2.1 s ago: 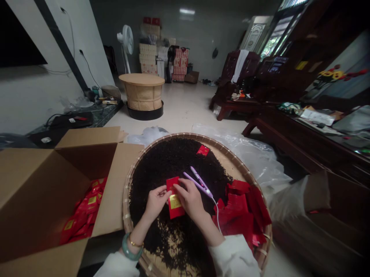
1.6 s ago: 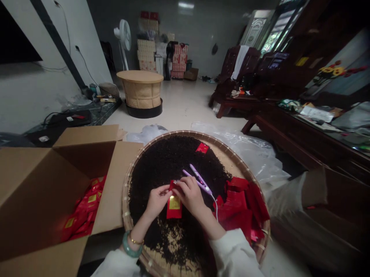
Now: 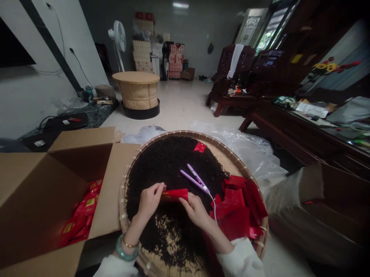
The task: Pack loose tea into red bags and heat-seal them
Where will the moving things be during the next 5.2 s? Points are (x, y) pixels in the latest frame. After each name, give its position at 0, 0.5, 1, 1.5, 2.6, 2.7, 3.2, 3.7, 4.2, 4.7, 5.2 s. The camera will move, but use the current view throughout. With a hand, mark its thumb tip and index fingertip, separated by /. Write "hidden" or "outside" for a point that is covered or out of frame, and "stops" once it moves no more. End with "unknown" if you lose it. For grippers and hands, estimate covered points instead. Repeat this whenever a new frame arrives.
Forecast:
red foil tea bag with gold label: (173, 195) (172, 200) (171, 198) (159, 186) (151, 180) (152, 180) (157, 183) (162, 185) stops
left hand: (164, 185)/(168, 190) (164, 188)/(168, 190) (168, 203)/(177, 187) (161, 190)/(161, 179) (156, 182)/(150, 172) (156, 182)/(149, 173) (161, 184)/(156, 175) (165, 189)/(163, 178) (165, 189)/(161, 177) (165, 188)/(160, 176) (165, 188)/(160, 174)

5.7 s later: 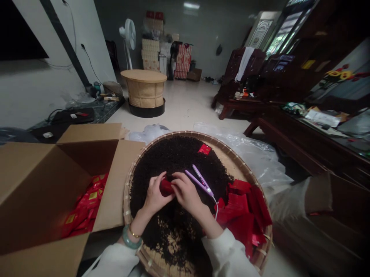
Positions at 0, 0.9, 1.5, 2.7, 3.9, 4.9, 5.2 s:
red foil tea bag with gold label: (166, 187) (175, 188) (180, 189) (171, 194) (170, 196) (170, 203) (170, 204)
purple handheld heat sealer: (200, 181) (200, 181) (200, 181) (200, 181) (197, 176) (178, 186) (178, 186)
left hand: (171, 191)/(166, 173) (176, 202)/(176, 187) (177, 201)/(176, 194) (177, 202)/(179, 194) (179, 196)/(176, 189) (181, 198)/(177, 196) (180, 195)/(176, 195)
right hand: (174, 185)/(169, 186) (179, 181)/(180, 181) (186, 181)/(192, 191) (177, 200)/(177, 200) (191, 177)/(195, 167) (177, 189)/(172, 184) (177, 189)/(173, 185)

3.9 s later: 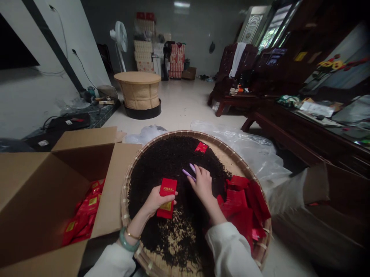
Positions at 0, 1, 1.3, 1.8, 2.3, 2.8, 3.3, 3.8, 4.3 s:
red foil tea bag with gold label: (167, 198) (168, 205) (168, 205) (168, 205) (167, 210) stops
purple handheld heat sealer: (194, 175) (174, 187) stops
left hand: (176, 197)/(173, 190) (178, 199)/(175, 197) (177, 196)/(174, 195) (173, 190)/(173, 190) (167, 185)/(171, 187) stops
right hand: (189, 176)/(192, 166) (174, 189)/(169, 186) (174, 190)/(170, 186) (174, 189)/(170, 185) (173, 192)/(169, 187) stops

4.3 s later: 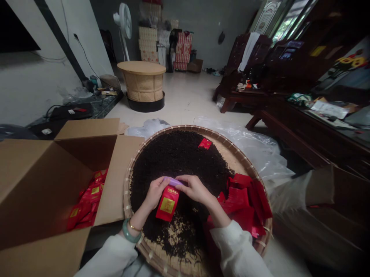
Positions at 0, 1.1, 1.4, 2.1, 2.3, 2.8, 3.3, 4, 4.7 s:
red foil tea bag with gold label: (168, 203) (170, 199) (170, 200) (170, 196) (167, 188) hidden hidden hidden hidden
red foil tea bag with gold label: (205, 144) (205, 144) (205, 144) (205, 144) (205, 144) (205, 144) (204, 141) (171, 188) (171, 195)
purple handheld heat sealer: (176, 182) (192, 176) stops
left hand: (170, 179)/(173, 181) (172, 180)/(170, 184) (170, 177)/(171, 183) (180, 193)/(179, 186) (171, 184)/(171, 180) (132, 165)/(135, 157) (170, 180)/(170, 176) (170, 179)/(174, 178) (174, 184)/(176, 181)
right hand: (175, 186)/(171, 182) (173, 181)/(172, 185) (175, 181)/(172, 182) (180, 176)/(176, 176) (188, 172)/(182, 165) (214, 153)/(213, 152) (202, 142)/(203, 142) (183, 180)/(174, 169) (179, 182)/(179, 187)

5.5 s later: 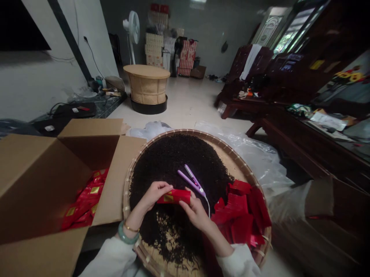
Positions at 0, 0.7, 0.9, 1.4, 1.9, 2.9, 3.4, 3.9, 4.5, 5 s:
red foil tea bag with gold label: (174, 197) (177, 200) (176, 202) (169, 191) (157, 180) (155, 179) (159, 181) (172, 186) (167, 187) (162, 184)
left hand: (174, 186)/(173, 192) (171, 208)/(182, 189) (169, 208)/(180, 192) (164, 197)/(171, 182) (159, 186)/(156, 173) (157, 183)/(154, 171) (161, 186)/(159, 173) (170, 191)/(172, 178) (170, 191)/(168, 176) (166, 186)/(161, 172)
right hand: (179, 202)/(173, 197) (179, 196)/(168, 197) (178, 195)/(166, 199) (196, 183)/(178, 186) (165, 195)/(168, 168) (154, 199)/(156, 188) (178, 178)/(177, 176) (200, 168)/(193, 167) (193, 171)/(179, 174) (181, 199)/(173, 194)

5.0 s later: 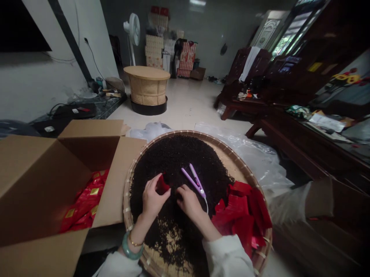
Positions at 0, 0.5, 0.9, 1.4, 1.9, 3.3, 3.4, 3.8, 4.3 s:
red foil tea bag with gold label: (162, 185) (164, 186) (166, 187) (179, 192) (174, 198) (171, 206) (172, 207) (174, 205) (172, 198)
left hand: (167, 187)/(161, 174) (167, 190)/(164, 175) (164, 192)/(166, 177) (179, 207)/(178, 187) (181, 208)/(179, 199) (175, 189)/(170, 194) (176, 190)/(172, 194) (182, 211)/(180, 199) (181, 201)/(177, 193)
right hand: (181, 201)/(173, 196) (173, 184)/(168, 173) (168, 193)/(166, 191) (187, 183)/(188, 192) (178, 201)/(180, 204) (180, 195)/(181, 189) (177, 193)/(179, 194) (179, 189)/(180, 193) (189, 180)/(194, 171)

